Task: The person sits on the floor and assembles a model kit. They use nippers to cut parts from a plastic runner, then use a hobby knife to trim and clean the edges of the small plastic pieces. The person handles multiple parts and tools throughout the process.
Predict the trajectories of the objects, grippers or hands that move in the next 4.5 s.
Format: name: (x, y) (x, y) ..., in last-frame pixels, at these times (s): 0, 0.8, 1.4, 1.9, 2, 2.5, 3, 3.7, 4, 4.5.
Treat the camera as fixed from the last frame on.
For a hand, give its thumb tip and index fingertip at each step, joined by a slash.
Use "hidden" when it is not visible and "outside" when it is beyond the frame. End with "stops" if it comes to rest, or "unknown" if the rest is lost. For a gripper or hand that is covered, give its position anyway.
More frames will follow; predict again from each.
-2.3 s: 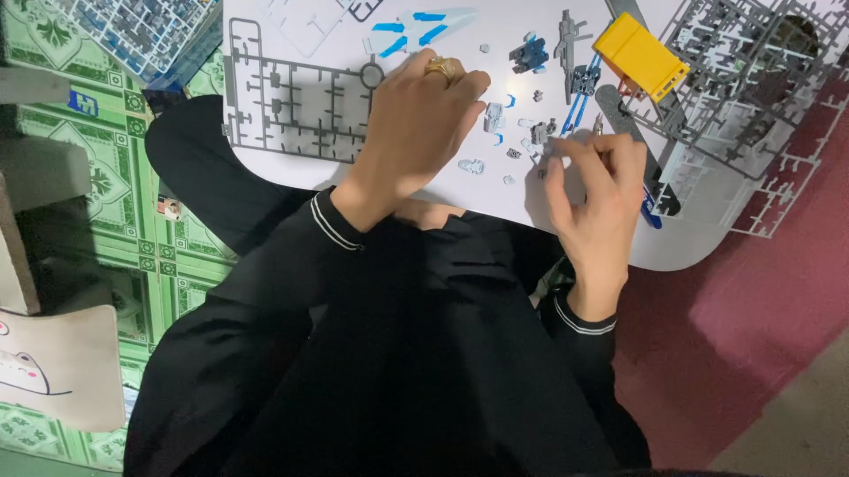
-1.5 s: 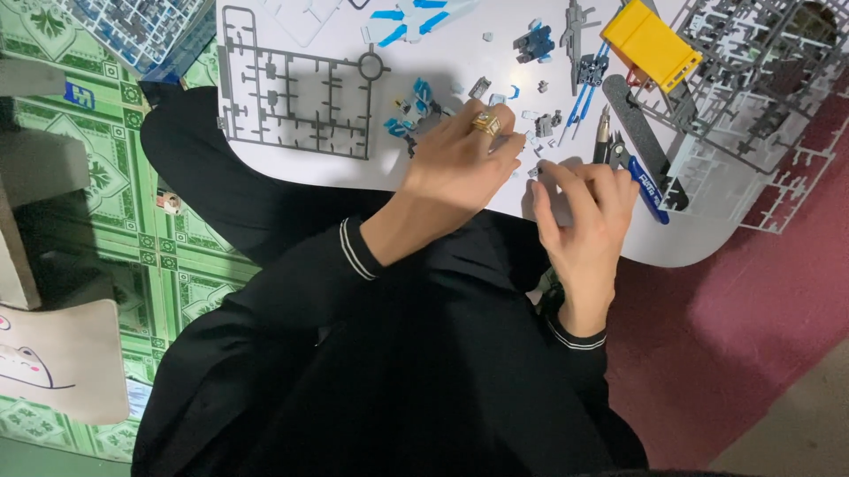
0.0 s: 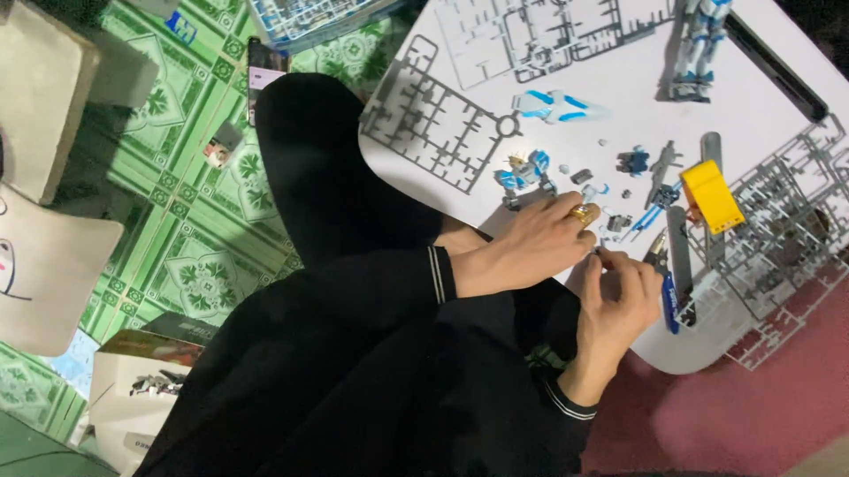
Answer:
large gray plastic runner: (776, 219) (776, 219) (776, 219) outside outside outside (691, 140) (698, 192) (696, 193) (698, 183)
left hand: (590, 231)/(584, 239) (376, 171)/(376, 169) (359, 134)/(352, 99) (349, 131)/(346, 97) (349, 132)/(347, 98) (357, 129)/(348, 101) (556, 193)/(587, 136) (561, 173)/(594, 168) (544, 166)/(594, 167) (533, 160)/(576, 161)
right hand: (594, 255)/(599, 252) (619, 275)/(629, 266) (804, 284)/(826, 285) outside outside outside (715, 282)/(703, 268) (786, 315)/(803, 307) (734, 293)/(716, 257) (699, 269)/(695, 244)

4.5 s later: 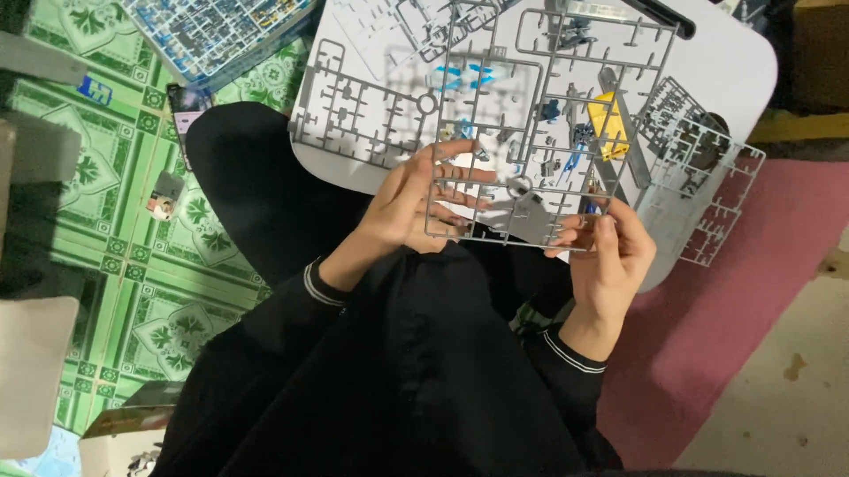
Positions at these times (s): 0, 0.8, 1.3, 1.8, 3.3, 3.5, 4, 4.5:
gray plastic runner with corner ring: (361, 119) (361, 119) (361, 119) (364, 127) (483, 201) (539, 231) (559, 243) (559, 252)
large gray plastic runner: (541, 133) (709, 189) (694, 182) (673, 139) stops
blue-handled nippers: (593, 208) (593, 208) (593, 208) (593, 208) (560, 253) (536, 244) stops
left hand: (426, 151)/(474, 145) (267, 146)/(267, 126) (306, 141)/(284, 112) (317, 111)/(303, 82) (409, 172)/(423, 152) (473, 207)/(478, 183) (497, 221)/(501, 196) (503, 222)/(508, 200)
right hand: (610, 217)/(602, 196) (740, 207)/(729, 214) (724, 243)/(728, 244) (641, 237)/(649, 226) (553, 251)/(565, 204) (524, 242)/(535, 192) (525, 234)/(551, 190) (520, 245)/(534, 203)

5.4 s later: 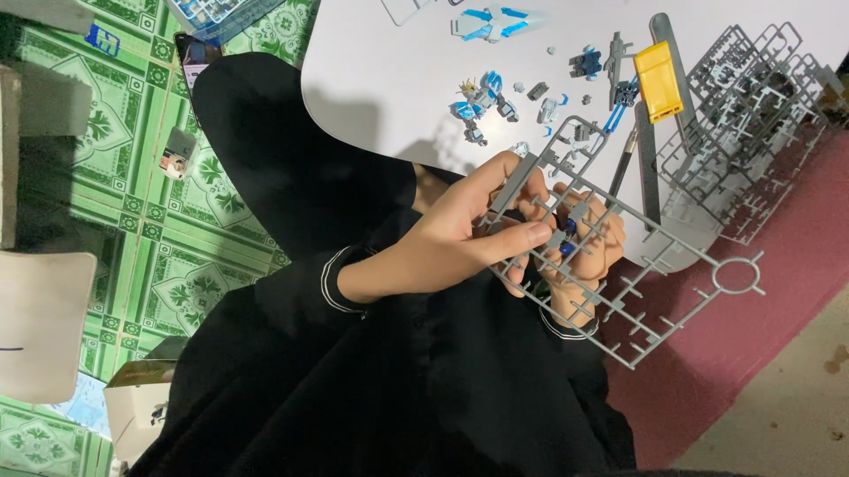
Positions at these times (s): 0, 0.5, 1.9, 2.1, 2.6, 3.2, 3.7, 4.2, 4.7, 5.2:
gray plastic runner with corner ring: (606, 256) (607, 248) (600, 237) (538, 232) (517, 197) (498, 223) (494, 230) (491, 231) (486, 228) (493, 229)
blue-handled nippers: (565, 237) (576, 223) (576, 218) (623, 197) (574, 239) (575, 243) (569, 252) (567, 250) stops
left hand: (542, 227)/(548, 199) (545, 226)/(544, 205) (541, 230)/(545, 194) (508, 213)/(520, 181) (511, 209)/(520, 192) (508, 254)/(519, 225) (504, 259)/(505, 245) (503, 256)/(502, 245) stops
right hand: (549, 234)/(557, 197) (539, 212)/(577, 163) (523, 226)/(593, 154) (643, 213)/(628, 179) (536, 243)/(539, 226) (554, 257)/(544, 214) (544, 275)/(540, 224) (539, 271)/(542, 221) stops

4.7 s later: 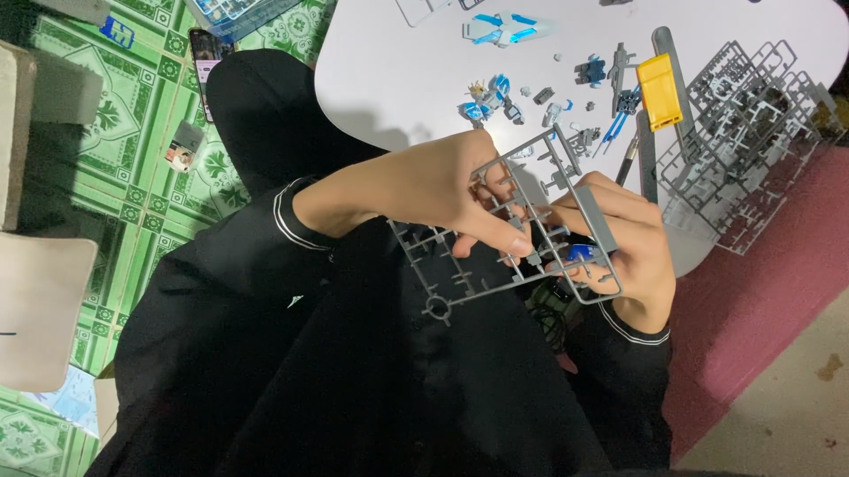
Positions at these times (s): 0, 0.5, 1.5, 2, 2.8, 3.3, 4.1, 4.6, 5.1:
gray plastic runner with corner ring: (501, 228) (508, 229) (568, 202) (568, 216) (562, 218) (561, 220) (533, 143) (529, 139) (549, 214)
blue-handled nippers: (574, 253) (579, 250) (614, 226) (596, 230) (595, 232) (595, 233) (598, 164) (603, 164) (588, 225)
left hand: (517, 255)/(514, 244) (520, 251)/(518, 243) (570, 223)/(577, 211) (567, 228)/(567, 223) (561, 233)/(564, 229) (561, 232)/(562, 228) (552, 137)/(538, 136) (512, 130)/(522, 126) (536, 205)/(540, 207)
right hand: (552, 269)/(550, 223) (544, 269)/(552, 229) (587, 240)/(594, 204) (570, 224)/(596, 187) (567, 219)/(601, 190) (568, 212)/(591, 187) (562, 162)/(576, 149) (559, 163)/(580, 148) (560, 225)/(564, 195)

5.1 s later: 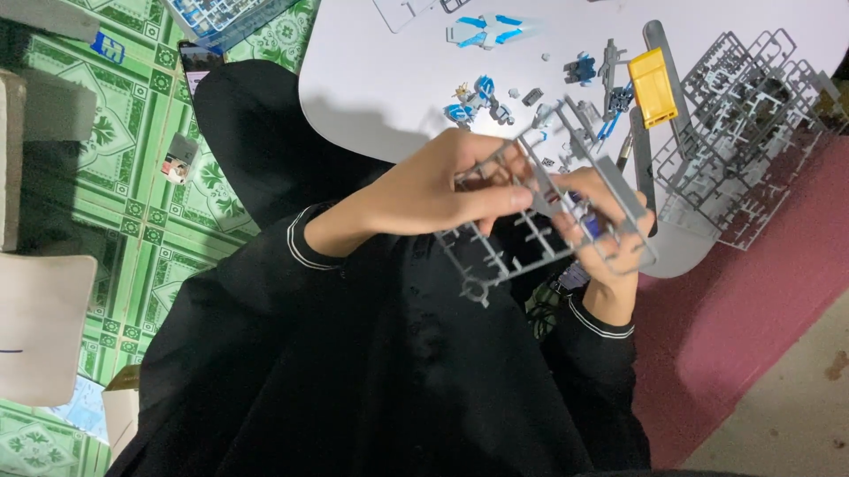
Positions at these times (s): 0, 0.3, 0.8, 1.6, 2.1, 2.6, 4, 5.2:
gray plastic runner with corner ring: (537, 205) (526, 232) (516, 234) (517, 243) (571, 213) (594, 231) (544, 234) (492, 271)
blue-handled nippers: (581, 216) (573, 237) (571, 231) (573, 236) (579, 199) (583, 209) (597, 209) (568, 251)
left hand: (523, 198)/(529, 200) (520, 221)/(530, 226) (516, 220)/(531, 217) (516, 229)/(533, 224) (544, 198)/(555, 170) (555, 231)/(558, 192) (535, 237)/(544, 218) (495, 290)/(480, 269)
right hand: (553, 217)/(556, 187) (570, 270)/(543, 212) (536, 240)/(546, 203) (539, 242)/(546, 211) (540, 204)/(577, 154) (544, 219)/(594, 164) (575, 189)/(583, 157) (550, 278)/(543, 245)

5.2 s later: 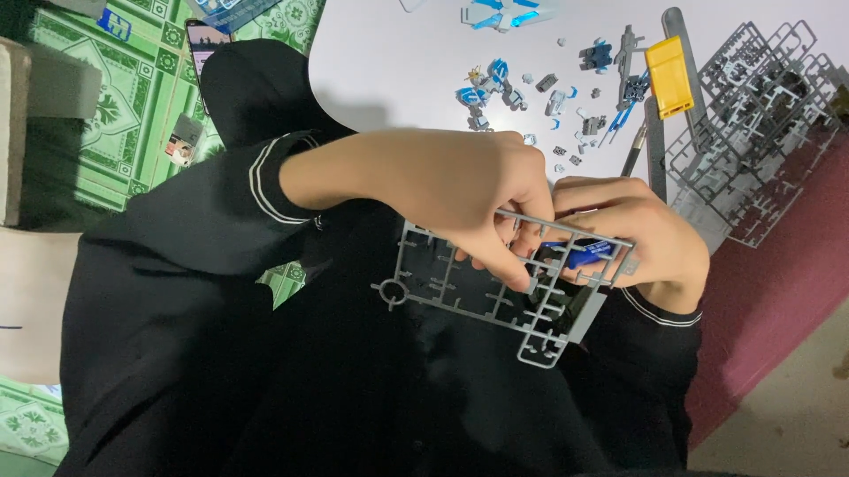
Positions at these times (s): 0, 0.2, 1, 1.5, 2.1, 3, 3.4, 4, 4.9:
gray plastic runner with corner ring: (504, 272) (501, 269) (555, 170) (575, 187) (587, 189) (585, 189) (586, 191) (480, 148) (387, 63)
blue-handled nippers: (580, 253) (576, 253) (570, 217) (566, 230) (573, 234) (572, 236) (570, 235) (534, 220) (452, 138)
left hand: (506, 290)/(491, 269) (502, 287)/(486, 268) (402, 157)/(390, 121) (521, 251)/(492, 253) (529, 251)/(539, 237) (531, 250)/(540, 235) (533, 248)/(543, 236) (471, 186)/(470, 180) (309, 112)/(320, 98)
right hand: (560, 280)/(554, 247) (562, 283)/(544, 243) (539, 228)/(552, 193) (526, 238)/(554, 184) (536, 238)/(558, 189) (538, 237)/(562, 192) (546, 237)/(564, 196) (504, 212)/(501, 226) (430, 124)/(461, 86)

